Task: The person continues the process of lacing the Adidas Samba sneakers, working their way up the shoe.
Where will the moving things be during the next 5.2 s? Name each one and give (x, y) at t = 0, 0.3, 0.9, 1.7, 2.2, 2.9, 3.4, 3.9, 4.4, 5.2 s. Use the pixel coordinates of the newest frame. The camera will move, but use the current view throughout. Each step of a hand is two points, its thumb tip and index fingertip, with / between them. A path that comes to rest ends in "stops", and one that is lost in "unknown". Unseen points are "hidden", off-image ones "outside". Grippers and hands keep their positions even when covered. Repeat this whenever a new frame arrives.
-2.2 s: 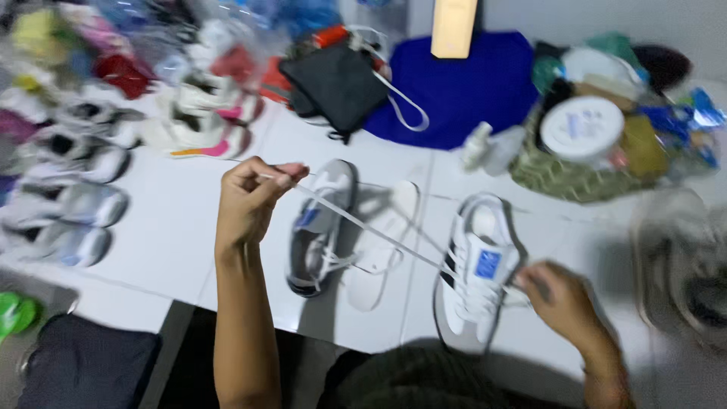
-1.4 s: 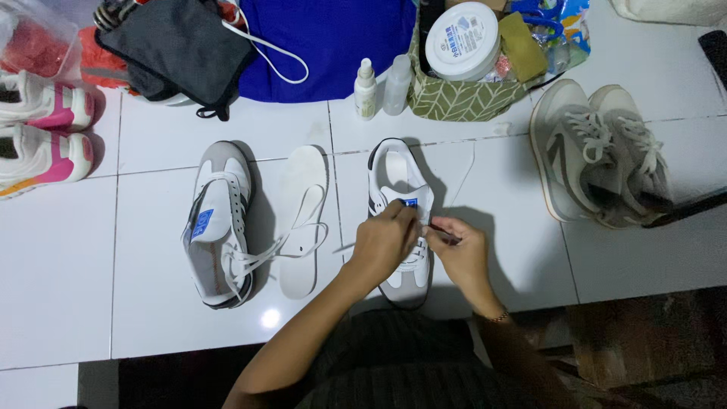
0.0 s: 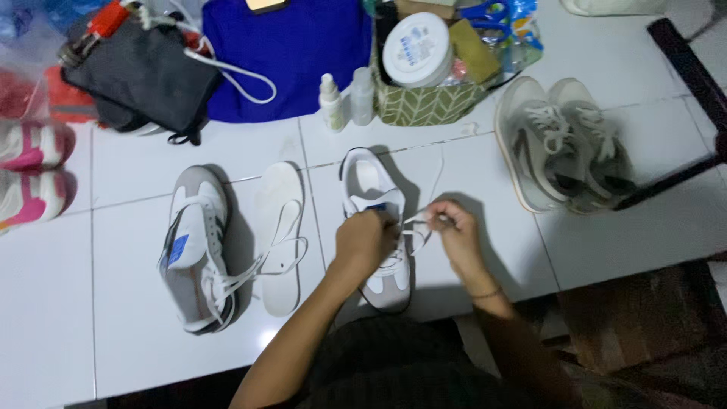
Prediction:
white Samba sneaker with black stripes: (377, 229) (379, 228) (379, 226) (375, 229) (378, 233) (374, 231) (372, 231) (373, 231) (372, 233) (358, 227)
white shoelace: (409, 229) (435, 212) (432, 207) (428, 224) (451, 217) (378, 245) (370, 251) (371, 250) (369, 251) (347, 239)
left hand: (393, 238)/(390, 233) (394, 235)/(393, 232) (376, 207)/(374, 213) (374, 204)/(381, 204) (378, 208)/(383, 206) (357, 240)/(350, 239) (349, 242)/(352, 238) (351, 242)/(351, 239) (350, 243)/(350, 242) (230, 215)/(234, 214)
right hand: (432, 223)/(429, 215) (570, 178)/(569, 175) (602, 162)/(605, 154) (506, 205)/(485, 205) (670, 162)/(656, 169) (375, 240)/(373, 235) (366, 239)/(362, 240) (364, 235)/(360, 237) (361, 237)/(356, 238) (396, 228)/(390, 216)

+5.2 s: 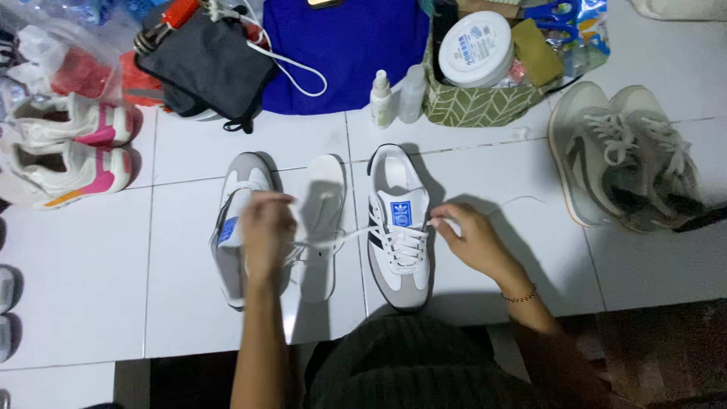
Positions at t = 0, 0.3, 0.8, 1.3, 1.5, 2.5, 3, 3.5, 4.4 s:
white shoelace: (389, 236) (403, 237) (398, 242) (370, 233) (345, 233) (420, 240) (430, 233) (429, 228) (439, 213)
left hand: (280, 204)/(283, 203) (374, 237)/(372, 238) (369, 235)/(362, 243) (298, 247)/(306, 255) (215, 248)/(220, 269) (420, 227)/(421, 223) (422, 230)/(421, 221) (413, 230)/(417, 221) (411, 195)/(400, 210)
right hand: (437, 229)/(431, 217) (443, 229)/(442, 225) (404, 202)/(406, 201) (409, 199)/(406, 190) (428, 194)/(425, 193) (432, 228)/(437, 216) (437, 228)/(441, 217) (439, 222)/(437, 215) (545, 171)/(552, 170)

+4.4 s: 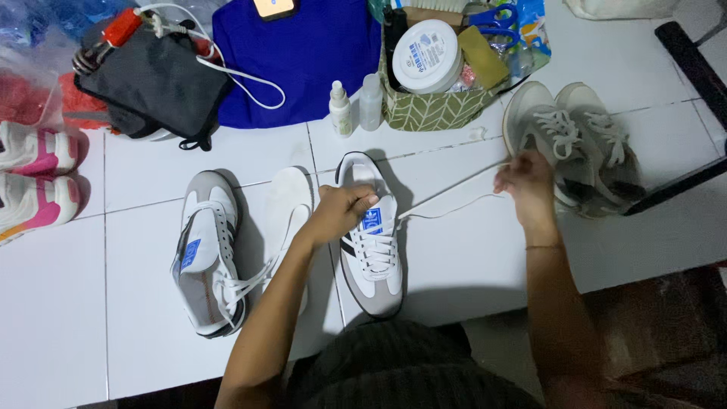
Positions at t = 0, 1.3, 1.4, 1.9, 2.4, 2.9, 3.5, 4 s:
white shoelace: (407, 216) (418, 221) (417, 223) (395, 228) (368, 243) (366, 244) (364, 249) (360, 249)
left hand: (377, 202)/(368, 217) (351, 199)/(349, 191) (335, 209)/(335, 205) (359, 231)/(343, 229) (339, 236)/(337, 229) (338, 237)/(338, 229) (343, 234)/(340, 227) (338, 229)/(337, 231)
right hand: (502, 169)/(509, 168) (551, 191)/(537, 203) (570, 187)/(554, 195) (487, 202)/(492, 196) (355, 229)/(356, 224) (356, 227)/(353, 224) (355, 230)/(351, 229) (355, 233)/(353, 228)

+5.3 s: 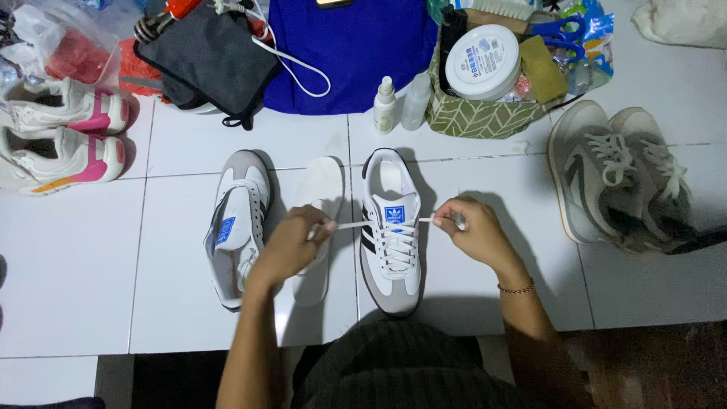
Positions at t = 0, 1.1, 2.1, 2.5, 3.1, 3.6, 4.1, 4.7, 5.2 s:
white shoelace: (396, 233) (408, 237) (414, 238) (412, 226) (403, 238) (425, 226) (397, 242) (393, 246) (394, 247)
left hand: (330, 234)/(331, 234) (408, 220)/(408, 216) (411, 230)/(411, 210) (401, 197)/(395, 210) (370, 182)/(373, 189) (377, 216)/(370, 223) (368, 217)/(372, 227) stops
right hand: (439, 228)/(438, 224) (424, 224)/(428, 214) (426, 218)/(426, 214) (484, 204)/(487, 201) (430, 234)/(430, 231) (552, 221)/(542, 228) (396, 219)/(396, 219) (387, 215)/(395, 228) (390, 214)/(392, 224)

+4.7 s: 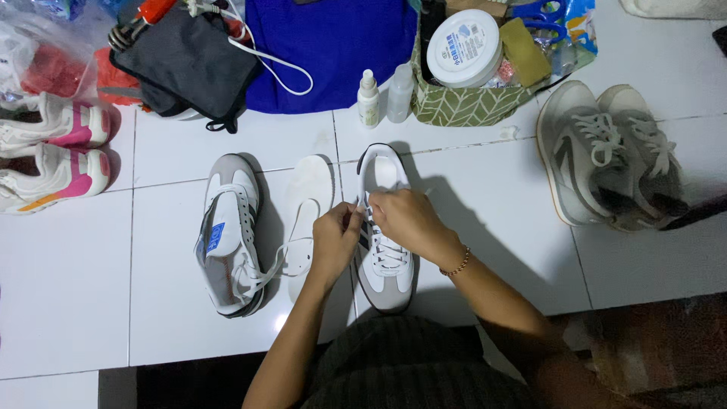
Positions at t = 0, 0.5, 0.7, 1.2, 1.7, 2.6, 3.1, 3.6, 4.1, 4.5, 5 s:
white shoelace: (385, 241) (387, 242) (385, 243) (373, 227) (386, 227) (382, 234) (383, 238) (381, 234) (385, 229) (388, 225) (408, 222)
left hand: (358, 214)/(362, 225) (358, 219)/(362, 222) (363, 222)/(362, 222) (301, 217)/(305, 222) (350, 212)/(348, 212) (359, 208)/(358, 226) (353, 217)/(352, 218) (346, 217)/(346, 219) (355, 215)/(351, 218) (346, 215)/(342, 215) (402, 199)/(395, 196)
right hand: (378, 210)/(386, 222) (380, 209)/(382, 219) (381, 214)/(383, 219) (386, 211)/(383, 205) (416, 213)/(412, 199) (378, 214)/(380, 210) (369, 216)/(369, 216) (369, 219)/(371, 216) (412, 204)/(411, 206) (429, 212)/(434, 214) (462, 240)/(459, 240)

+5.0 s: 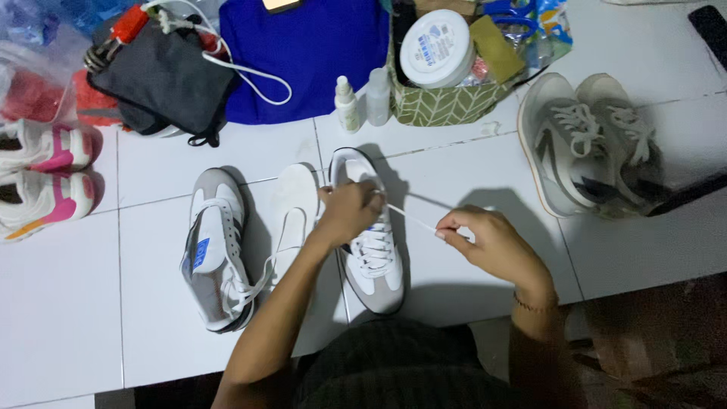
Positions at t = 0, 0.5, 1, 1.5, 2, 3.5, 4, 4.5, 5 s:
white shoelace: (389, 225) (378, 226) (382, 235) (379, 253) (379, 261) (398, 238) (380, 235) (400, 236) (372, 219)
left hand: (383, 202)/(378, 199) (362, 210)/(363, 219) (367, 222)/(370, 224) (377, 238)/(379, 240) (386, 246)/(386, 249) (392, 246)/(384, 242) (377, 238)/(375, 241) (384, 256)/(387, 242) (374, 253)/(375, 238)
right hand: (443, 240)/(441, 240) (451, 224)/(451, 219) (441, 217)/(441, 204) (393, 259)/(391, 247) (398, 256)/(399, 253) (360, 214)/(357, 223) (355, 201)/(351, 198) (388, 230)/(387, 224) (352, 197)/(354, 193)

